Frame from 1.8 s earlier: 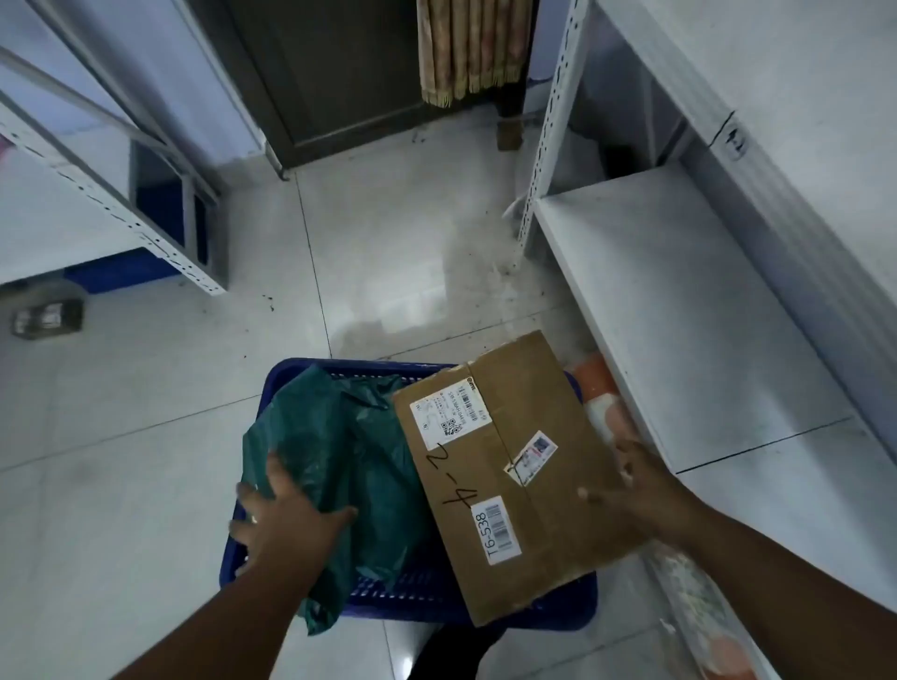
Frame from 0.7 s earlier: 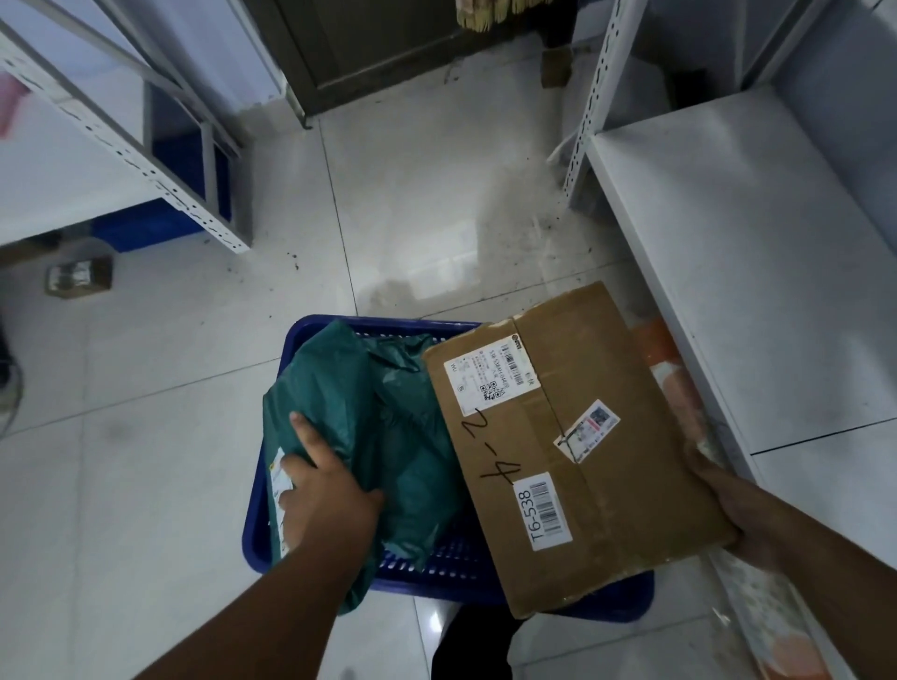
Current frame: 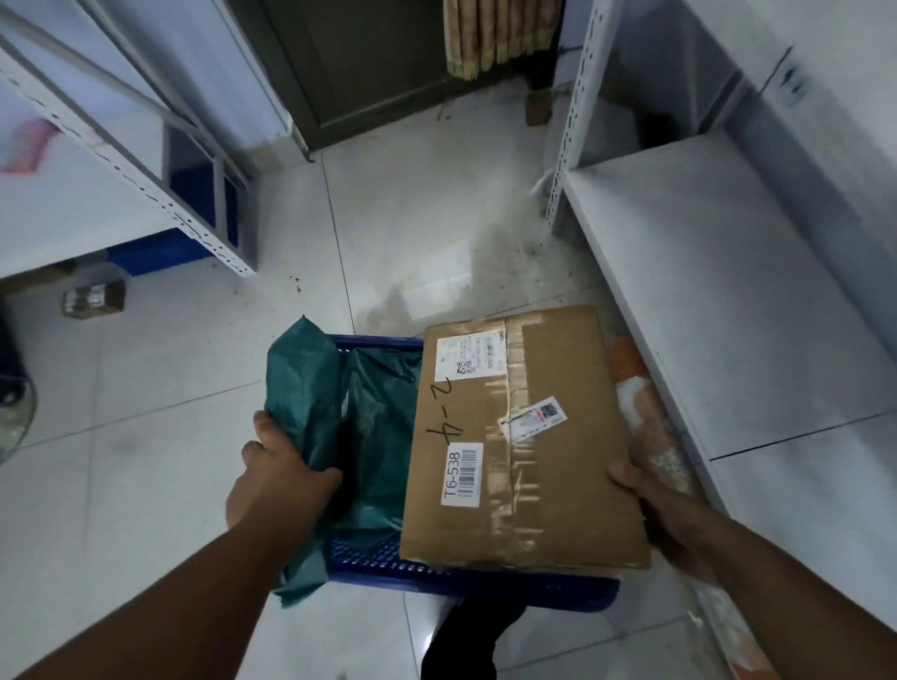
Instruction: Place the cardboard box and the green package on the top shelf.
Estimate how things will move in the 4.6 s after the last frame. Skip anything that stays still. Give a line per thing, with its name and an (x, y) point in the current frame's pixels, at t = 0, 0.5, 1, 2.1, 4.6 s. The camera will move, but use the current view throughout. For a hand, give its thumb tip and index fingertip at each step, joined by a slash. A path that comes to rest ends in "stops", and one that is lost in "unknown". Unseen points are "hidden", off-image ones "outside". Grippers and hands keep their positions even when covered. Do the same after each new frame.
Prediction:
large cardboard box marked 2-4: (524, 439) (859, 419) hidden hidden hidden
flat green package marked 2-4: (306, 442) (211, 422) hidden hidden hidden
left hand: (337, 471)/(259, 412) (255, 412)/(125, 318) unknown
right hand: (614, 459)/(601, 450) outside unknown

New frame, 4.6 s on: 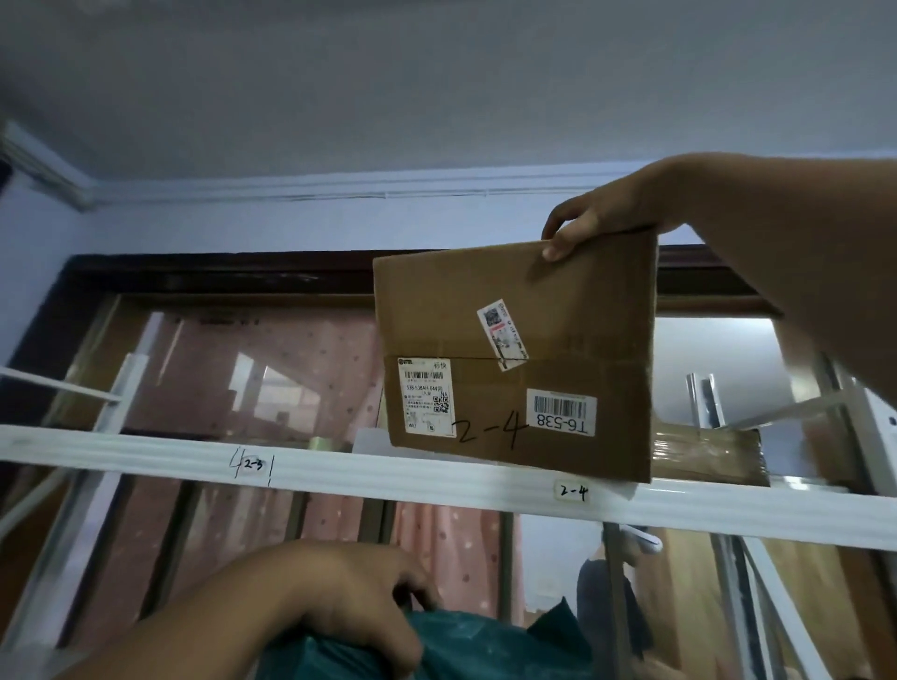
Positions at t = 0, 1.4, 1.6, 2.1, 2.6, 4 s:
flat green package marked 2-4: hidden outside outside outside outside (85, 563)

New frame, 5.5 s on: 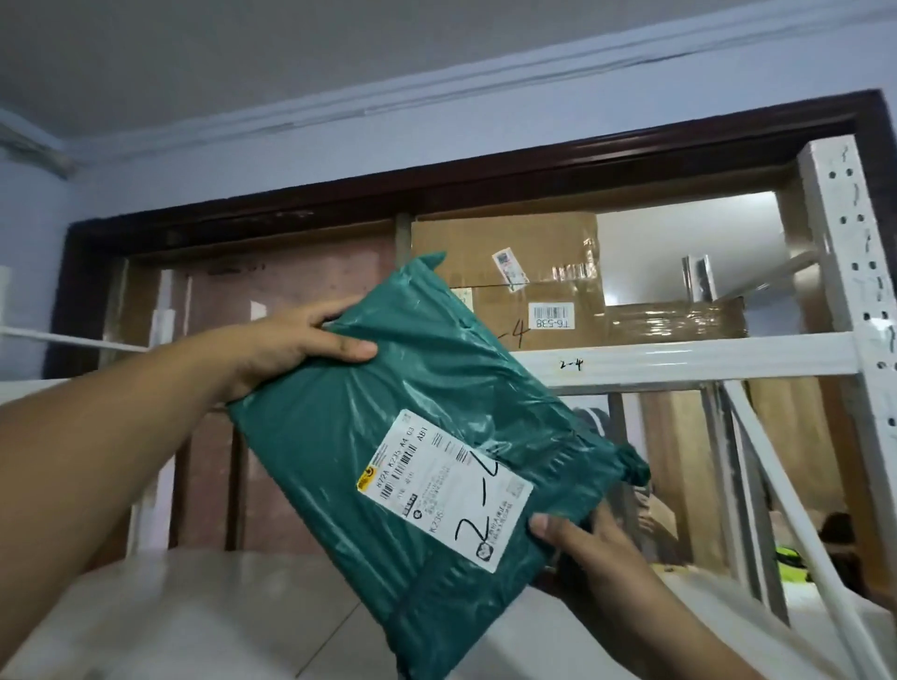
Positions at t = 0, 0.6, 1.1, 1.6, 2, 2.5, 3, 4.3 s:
flat green package marked 2-4: (428, 463) (396, 514) (452, 418) (590, 270) (682, 218) (690, 242) (675, 262) (691, 261)
left hand: (370, 351)/(389, 304) (374, 429)/(378, 390) (329, 241)/(320, 255) (547, 222)/(546, 224) (658, 165)/(611, 152) (661, 197)/(637, 193) (650, 310)/(592, 269) (668, 314)/(597, 245)
right hand: (515, 546)/(529, 475) outside/(447, 627) (532, 484)/(526, 434) (678, 335)/(652, 331) (756, 274)/(819, 204) (730, 294)/(791, 191) (746, 303)/(769, 220) (726, 295)/(759, 224)

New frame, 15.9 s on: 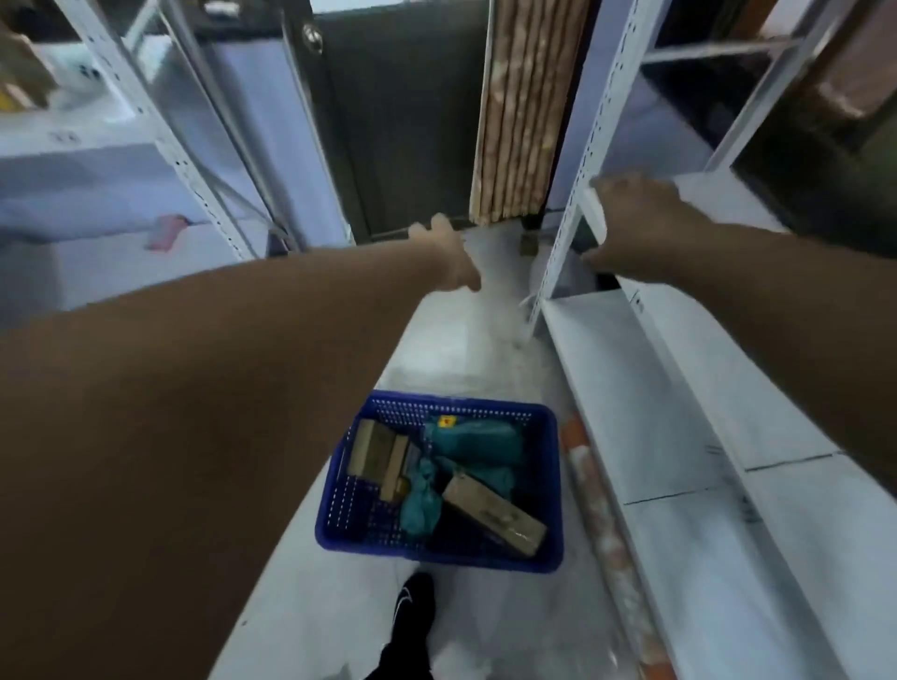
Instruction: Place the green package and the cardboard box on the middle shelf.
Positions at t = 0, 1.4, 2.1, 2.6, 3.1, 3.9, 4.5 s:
small crumpled green package: (421, 505) (430, 484) (401, 462) (402, 379) (433, 240) hidden hidden
slim printed cardboard box: (493, 513) (479, 506) (469, 508) (476, 466) (540, 413) outside hidden
left hand: (488, 277)/(440, 217) (441, 524)/(408, 481) (401, 469)/(371, 451) (397, 406)/(377, 375) (437, 349)/(427, 267) (686, 159)/(794, 45) (764, 104)/outside
right hand: (573, 260)/(597, 189) (507, 553)/(519, 514) (501, 549)/(508, 519) (505, 523)/(519, 494) (578, 450)/(613, 458) outside outside

